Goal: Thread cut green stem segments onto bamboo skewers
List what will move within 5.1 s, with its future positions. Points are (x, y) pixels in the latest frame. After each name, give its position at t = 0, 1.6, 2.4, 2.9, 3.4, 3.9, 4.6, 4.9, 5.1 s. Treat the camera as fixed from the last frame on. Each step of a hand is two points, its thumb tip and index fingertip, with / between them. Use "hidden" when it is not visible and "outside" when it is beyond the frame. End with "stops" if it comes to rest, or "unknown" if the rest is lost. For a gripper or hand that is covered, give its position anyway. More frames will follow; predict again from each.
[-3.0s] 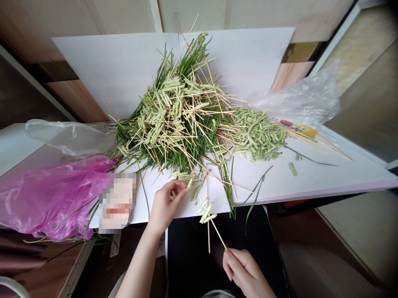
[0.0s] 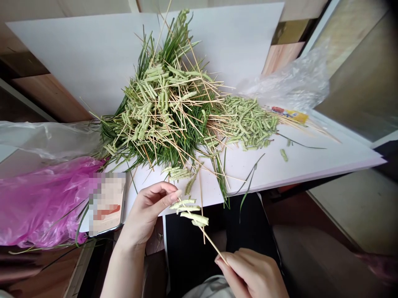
bamboo skewer with green stem segments: (202, 230) hidden hidden (158, 100) hidden hidden hidden hidden hidden
cut green stem segment: (184, 203) (184, 206) (170, 189) hidden hidden hidden hidden hidden hidden
left hand: (181, 194)/(178, 195) (188, 193)/(183, 198) (164, 181)/(167, 190) (148, 179)/(155, 189) (144, 180)/(151, 186) (144, 177)/(150, 183) (141, 180)/(147, 185) stops

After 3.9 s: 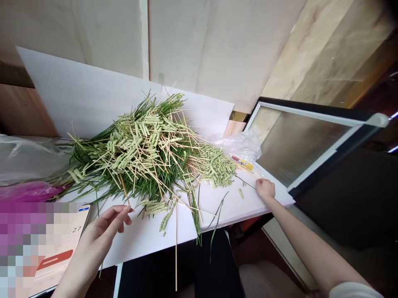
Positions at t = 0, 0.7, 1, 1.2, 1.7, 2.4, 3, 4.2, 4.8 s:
bamboo skewer: hidden hidden hidden hidden (254, 176) (250, 179) (253, 184) (197, 226) (192, 244)
left hand: (132, 208)/(132, 216) (126, 211)/(126, 219) (123, 211)/(123, 220) (124, 211)/(123, 219) (129, 209)/(130, 219) (131, 212)/(130, 220) (134, 214)/(132, 221) (194, 268)/(176, 269) (164, 224)/(166, 217)
right hand: (254, 183)/(257, 182) (249, 178)/(252, 176) (249, 180)/(252, 177) (252, 181)/(254, 179) (259, 185)/(261, 183) (258, 185)/(260, 183) (256, 195)/(259, 203) (186, 263)/(189, 278) (187, 281)/outside

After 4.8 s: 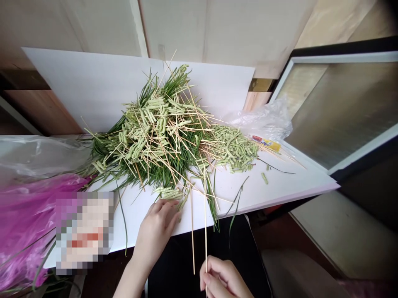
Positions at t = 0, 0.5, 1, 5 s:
bamboo skewer: (206, 232) (194, 238) (185, 242) hidden
left hand: (177, 211)/(179, 204) (165, 208)/(165, 206) (153, 201)/(153, 200) (166, 214)/(163, 215)

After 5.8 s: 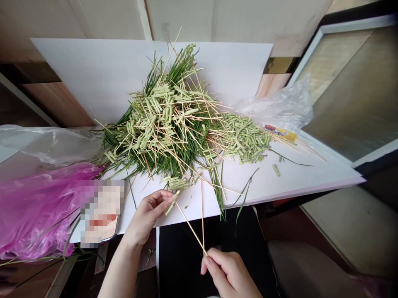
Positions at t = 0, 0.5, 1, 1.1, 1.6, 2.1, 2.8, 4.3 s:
bamboo skewer: (192, 229) (193, 231) (193, 232) (194, 233) (196, 231) (206, 223) (205, 215) (196, 227)
cut green stem segment: (173, 203) (174, 203) (175, 205) (177, 206) (179, 204) (206, 219) (203, 218) (196, 229)
left hand: (176, 198)/(175, 198) (177, 198)/(176, 199) (180, 201)/(176, 206) (181, 201)/(177, 206) (183, 201)/(180, 205) (211, 218)/(203, 222) (184, 198)/(186, 200) (168, 192)/(172, 192)
right hand: (204, 256)/(205, 279) (206, 256)/(207, 281) (207, 256)/(209, 280) (207, 256)/(209, 280) (209, 252)/(211, 276) (214, 246)/(213, 266) (219, 245)/(223, 270) (214, 254)/(223, 281)

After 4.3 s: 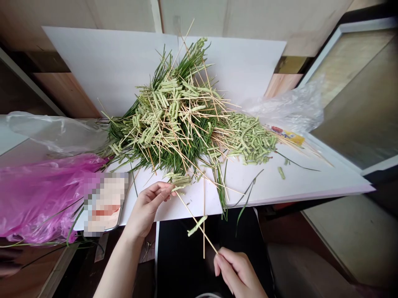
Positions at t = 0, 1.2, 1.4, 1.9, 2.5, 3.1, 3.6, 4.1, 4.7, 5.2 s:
bamboo skewer: (197, 223) (197, 225) (198, 225) (202, 221) (208, 215) (205, 217) (195, 225) (195, 226) (197, 225) (203, 220)
cut green stem segment: (197, 226) (197, 225) (197, 226) (201, 223) (208, 218) (205, 219) (196, 228) (196, 229) (198, 227) (203, 222)
cut green stem segment: (176, 189) (178, 190) (178, 192) (192, 200) (206, 209) (203, 212) (193, 220) (193, 220) (195, 219) (201, 214)
cut green stem segment: hidden hidden hidden hidden hidden (176, 193) (174, 187) (174, 190) (178, 190) (199, 205)
left hand: (171, 188)/(174, 187) (178, 189)/(176, 191) (179, 190)/(177, 194) (195, 197)/(191, 203) (189, 196)/(190, 191) (175, 194)/(174, 192) (174, 187)/(174, 191) (174, 189)/(172, 193) (179, 191)/(176, 195) (199, 204)/(192, 209)

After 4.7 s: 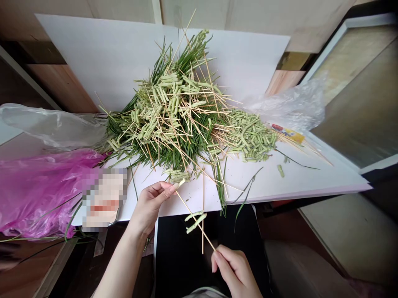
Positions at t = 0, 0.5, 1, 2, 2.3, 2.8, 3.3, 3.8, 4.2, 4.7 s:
bamboo skewer: (196, 221) (202, 216) (204, 213) (195, 223) (195, 222) (195, 221) (196, 222) (197, 222) (199, 221) (195, 221)
cut green stem segment: (197, 223) (202, 218) (204, 216) (195, 224) (196, 224) (197, 224) (197, 225) (199, 225) (200, 225) (197, 223)
cut green stem segment: (194, 215) (200, 211) (202, 209) (192, 217) (193, 216) (193, 216) (194, 217) (196, 218) (198, 217) (194, 216)
cut green stem segment: (177, 186) (198, 201) (200, 200) (190, 209) (191, 209) (192, 210) (192, 211) (194, 212) (196, 211) (191, 209)
left hand: (178, 188)/(175, 191) (198, 200)/(191, 205) (183, 190)/(187, 181) (175, 182)/(175, 183) (174, 183)/(173, 184) (176, 187)/(172, 187) (178, 190)/(172, 191) (182, 191)/(175, 194) (184, 194)/(178, 195) (180, 191)/(175, 195)

